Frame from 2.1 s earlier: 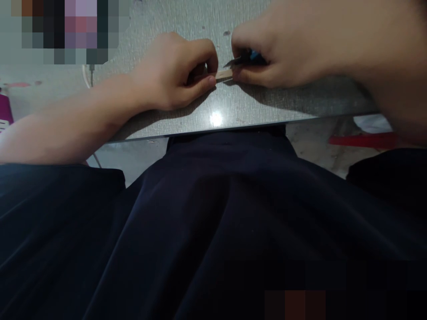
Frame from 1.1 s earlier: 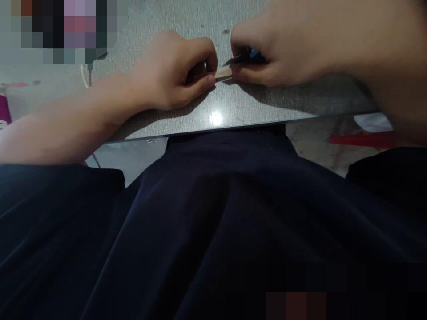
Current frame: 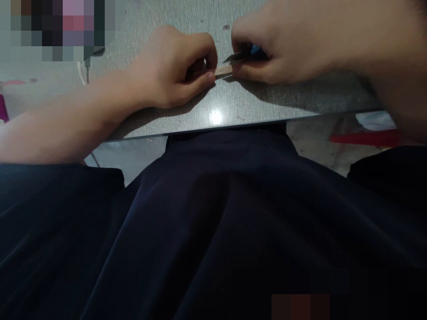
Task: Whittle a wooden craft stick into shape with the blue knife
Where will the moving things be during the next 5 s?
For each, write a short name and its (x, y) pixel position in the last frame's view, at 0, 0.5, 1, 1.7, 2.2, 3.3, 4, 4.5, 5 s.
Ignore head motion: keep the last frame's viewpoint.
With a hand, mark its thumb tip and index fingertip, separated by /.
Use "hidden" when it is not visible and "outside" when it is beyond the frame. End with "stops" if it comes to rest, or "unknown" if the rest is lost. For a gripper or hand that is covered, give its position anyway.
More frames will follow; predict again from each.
right hand: (227, 74)/(243, 55) (230, 71)/(248, 56) (227, 73)/(244, 56) (227, 74)/(243, 56) (222, 37)/(237, 66) (228, 74)/(247, 58) (227, 71)/(244, 53) (229, 73)/(245, 60) (229, 72)/(245, 51)

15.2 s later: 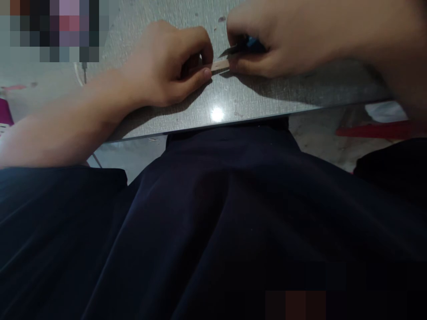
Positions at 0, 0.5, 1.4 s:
right hand: (221, 68)/(239, 54) (226, 67)/(248, 48) (226, 68)/(247, 50)

